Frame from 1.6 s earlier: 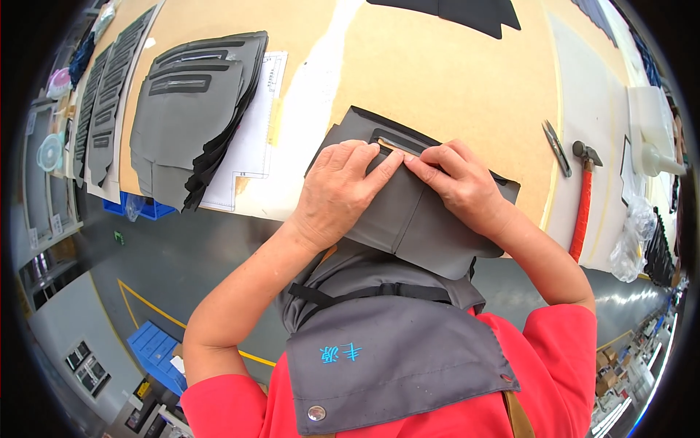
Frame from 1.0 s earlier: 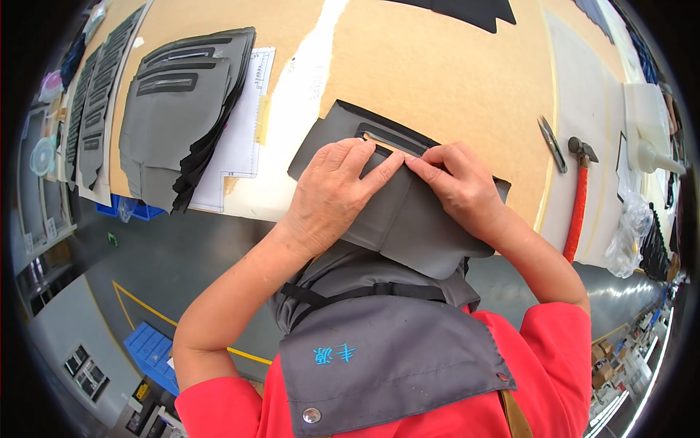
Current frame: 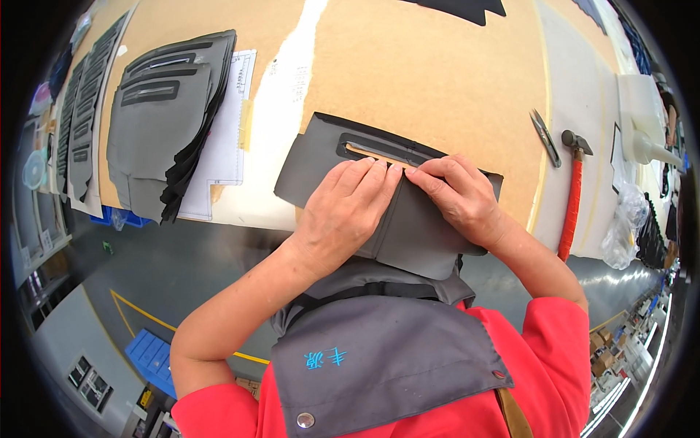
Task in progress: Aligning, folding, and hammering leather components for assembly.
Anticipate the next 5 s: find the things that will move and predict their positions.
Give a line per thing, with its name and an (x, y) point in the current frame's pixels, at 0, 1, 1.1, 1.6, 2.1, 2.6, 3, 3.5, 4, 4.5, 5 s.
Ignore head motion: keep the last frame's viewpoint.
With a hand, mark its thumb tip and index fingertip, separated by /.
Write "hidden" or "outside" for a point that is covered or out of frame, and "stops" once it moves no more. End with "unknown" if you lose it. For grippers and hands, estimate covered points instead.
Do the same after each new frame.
grey and black slotted leather panel: (390, 195) (389, 198) (389, 198) (390, 200) (390, 201) (378, 186) (375, 184) (370, 187) (372, 189) stops
right hand: (430, 193)/(414, 169) (436, 199)/(421, 174) (436, 199)/(421, 174) (438, 200)/(422, 178) (439, 202)/(421, 180) (438, 193)/(428, 176) (433, 193)/(424, 172) (435, 205)/(421, 181) (440, 203)/(434, 184) (447, 206)/(447, 191) (450, 214)/(447, 200)

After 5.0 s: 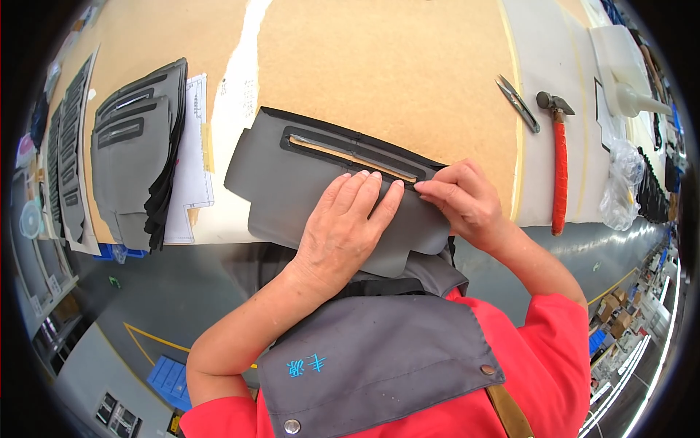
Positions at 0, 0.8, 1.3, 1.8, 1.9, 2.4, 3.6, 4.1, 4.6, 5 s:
grey and black slotted leather panel: (341, 191) (350, 155) (388, 127) (384, 131) (383, 131) (382, 128) (387, 128) (385, 128) (379, 123) (378, 122)
left hand: (371, 213)/(400, 183) (355, 207)/(389, 195) (283, 156)/(314, 134) (312, 187)/(319, 171) (314, 187)/(319, 171) (315, 166)/(304, 161) (316, 170)/(297, 161) (309, 173)/(290, 163) (302, 162)/(283, 148) (300, 182)/(313, 158)
right hand: (427, 199)/(419, 186) (443, 147)/(434, 128) (380, 158)/(380, 148) (350, 167)/(353, 159) (349, 171)/(352, 164) (350, 172)/(356, 165) (353, 182)/(342, 168) (351, 184)/(339, 168) (343, 178)/(329, 162) (348, 177)/(330, 160)

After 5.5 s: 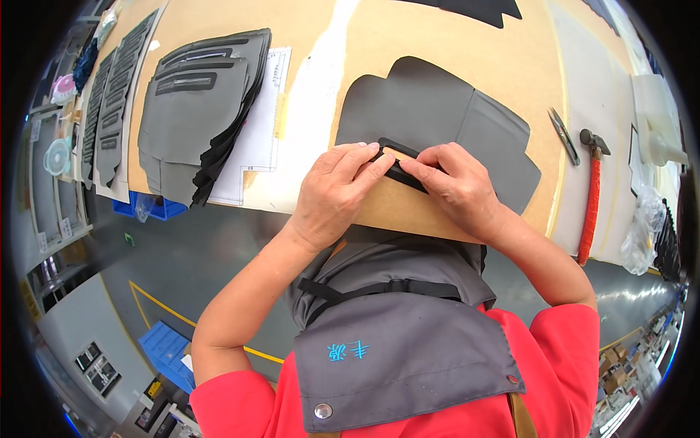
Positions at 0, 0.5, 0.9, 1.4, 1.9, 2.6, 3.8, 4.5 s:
left hand: (361, 174)/(386, 153) (370, 184)/(391, 158) (372, 186)/(398, 161) (377, 194)/(402, 167) (381, 199)/(409, 169) (390, 209)/(415, 179) (384, 211)/(424, 189) (379, 210)/(421, 191)
right hand: (426, 178)/(410, 161) (427, 181)/(420, 161) (439, 186)/(420, 168) (441, 194)/(420, 169) (446, 190)/(434, 177) (444, 193)/(445, 182) (453, 213)/(440, 189) (454, 214)/(440, 190)

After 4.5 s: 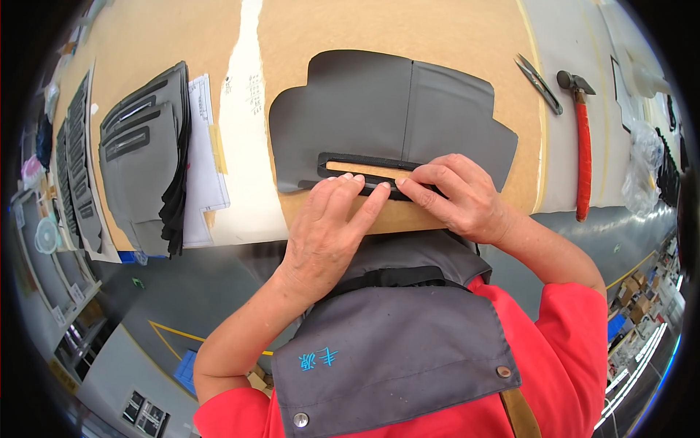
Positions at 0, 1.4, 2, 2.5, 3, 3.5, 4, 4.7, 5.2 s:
left hand: (347, 214)/(385, 185) (349, 216)/(388, 186) (353, 216)/(390, 186) (354, 215)/(389, 185) (341, 212)/(385, 180) (342, 209)/(382, 176) (351, 210)/(379, 173) (361, 208)/(384, 172) (376, 212)/(401, 177)
right hand: (428, 199)/(405, 180) (428, 202)/(405, 184) (429, 203)/(407, 183) (431, 201)/(407, 183) (417, 187)/(398, 176) (424, 191)/(406, 176) (422, 190)/(405, 174) (427, 185)/(411, 170) (436, 183)/(421, 176)

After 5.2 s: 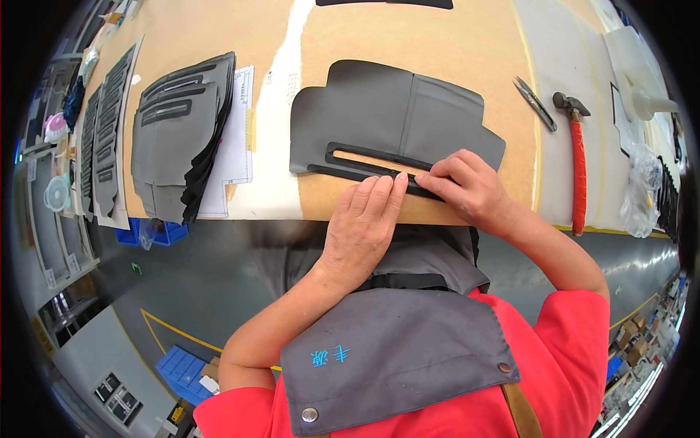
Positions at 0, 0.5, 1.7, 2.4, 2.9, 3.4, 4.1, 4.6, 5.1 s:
grey and black slotted leather panel: (395, 129) (396, 131) (398, 135) (399, 137) (397, 134) (396, 117) (394, 113) stops
red-handled hammer: (579, 158) (579, 158) (579, 158) (579, 158) (579, 158) (585, 163) (457, 174) (452, 159) (451, 154)
left hand: (383, 210)/(409, 178) (390, 212)/(412, 179) (406, 219)/(434, 192) (404, 220)/(436, 194) (396, 217)/(437, 191) (394, 195)/(403, 169) (394, 196)/(396, 173) (394, 192)/(397, 171) (392, 189)/(394, 173)
right hand: (440, 188)/(426, 177) (444, 190)/(430, 180) (464, 205)/(451, 190) (468, 215)/(456, 198) (503, 185)/(496, 172) (573, 176)/(580, 167) (467, 196)/(468, 157) (452, 185)/(433, 143) (458, 171)/(443, 128)

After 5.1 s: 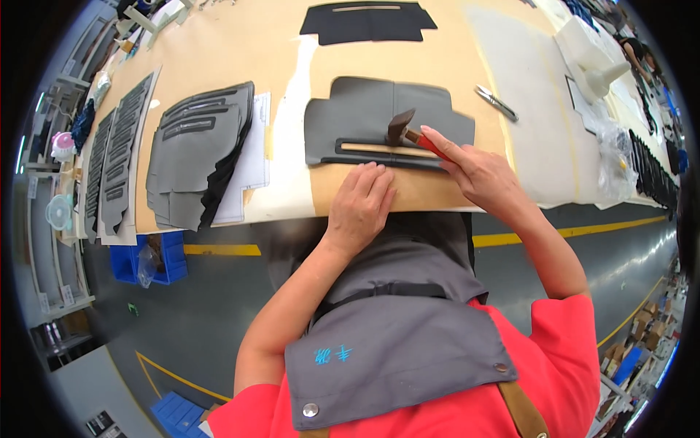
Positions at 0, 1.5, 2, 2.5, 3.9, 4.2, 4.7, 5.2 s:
grey and black slotted leather panel: (386, 125) (383, 112) (374, 28) (364, 22) stops
red-handled hammer: (435, 147) (556, 140) stops
grey and black slotted leather panel: (192, 147) (192, 147) (192, 147) (192, 147) (403, 144) (402, 157) stops
left hand: (391, 192)/(391, 176) (332, 152)/(328, 129) (320, 1)/outside (318, 173)/(330, 159) (365, 162)/(366, 130) (360, 152)/(352, 118) stops
right hand: (444, 166)/(426, 129) (459, 108)/(443, 98) outside (231, 116)/(235, 109) (388, 99)/(396, 99) (364, 102)/(368, 100) (369, 111)/(365, 106) (367, 115)/(356, 106)

